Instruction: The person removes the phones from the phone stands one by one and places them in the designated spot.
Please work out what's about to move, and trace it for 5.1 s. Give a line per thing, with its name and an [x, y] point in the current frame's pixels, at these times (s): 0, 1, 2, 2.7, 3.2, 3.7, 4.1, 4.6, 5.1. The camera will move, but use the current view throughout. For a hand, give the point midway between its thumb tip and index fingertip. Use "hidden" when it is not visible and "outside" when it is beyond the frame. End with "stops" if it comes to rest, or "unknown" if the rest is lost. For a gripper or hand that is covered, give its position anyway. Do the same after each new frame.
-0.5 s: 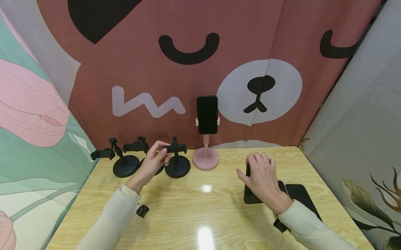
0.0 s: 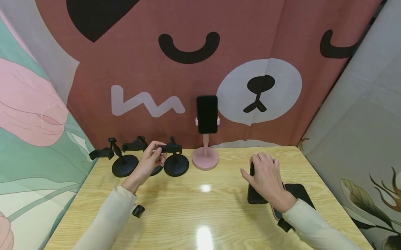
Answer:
black smartphone: [258, 183] [258, 187] [260, 196] [260, 199] stops
right hand: [248, 169] [247, 174] [245, 183] [245, 188] [246, 189] [247, 191] [246, 191] stops

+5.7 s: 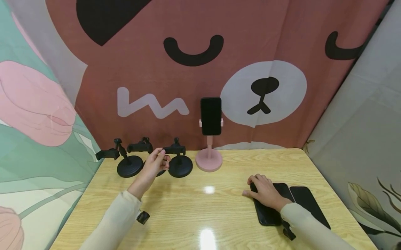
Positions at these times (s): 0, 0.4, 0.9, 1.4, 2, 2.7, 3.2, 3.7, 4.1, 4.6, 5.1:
left hand: [168, 152] [173, 158] [183, 167] [196, 167] [203, 157] [206, 143] [205, 133] [204, 125] [204, 121] [202, 121] [205, 125]
right hand: [247, 190] [248, 187] [245, 182] [235, 178] [231, 166] [231, 148] [229, 137] [226, 126] [225, 120] [224, 120] [226, 123]

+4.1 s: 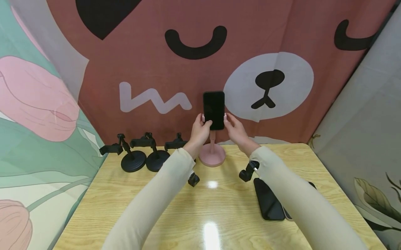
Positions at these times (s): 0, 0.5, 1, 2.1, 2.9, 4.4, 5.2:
pink phone stand: [212, 142] [213, 142] [214, 145] [217, 155] [216, 167] [201, 189] [200, 190]
black smartphone: [214, 110] [214, 112] [217, 115] [221, 113] [216, 124] [199, 153] [199, 157]
left hand: [207, 116] [205, 116] [208, 120] [210, 121] [207, 135] [191, 162] [191, 168]
right hand: [228, 115] [228, 115] [229, 119] [235, 118] [232, 130] [216, 158] [215, 162]

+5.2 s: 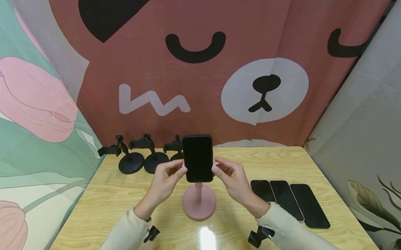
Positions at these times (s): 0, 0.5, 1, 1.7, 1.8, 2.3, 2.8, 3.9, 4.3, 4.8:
right hand: [214, 163] [213, 160] [202, 146] [173, 144] [172, 144] [175, 145] [180, 142] [185, 140] stops

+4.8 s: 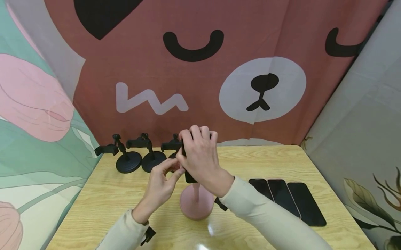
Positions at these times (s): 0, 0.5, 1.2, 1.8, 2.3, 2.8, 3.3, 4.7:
black smartphone: [195, 158] [196, 158] [193, 162] [190, 159] [198, 159] [211, 159] [224, 161] [236, 172]
right hand: [184, 142] [184, 144] [182, 148] [180, 143] [189, 143] [204, 143] [218, 144] [231, 156]

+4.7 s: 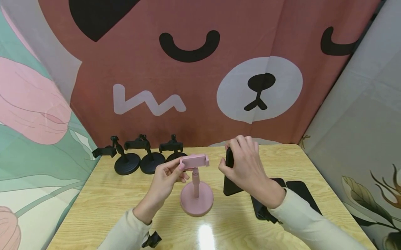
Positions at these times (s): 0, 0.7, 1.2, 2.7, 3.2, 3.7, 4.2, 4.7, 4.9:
pink phone stand: [196, 183] [199, 171] [201, 163] [204, 150] stops
black smartphone: [234, 172] [240, 172] [243, 171] [246, 174] [247, 175] [246, 177] [245, 179] [244, 182] [244, 184]
left hand: [188, 161] [190, 148] [193, 138] [198, 125] stops
right hand: [228, 156] [234, 157] [237, 156] [239, 159] [238, 161] [237, 163] [236, 165] [233, 168] [233, 170]

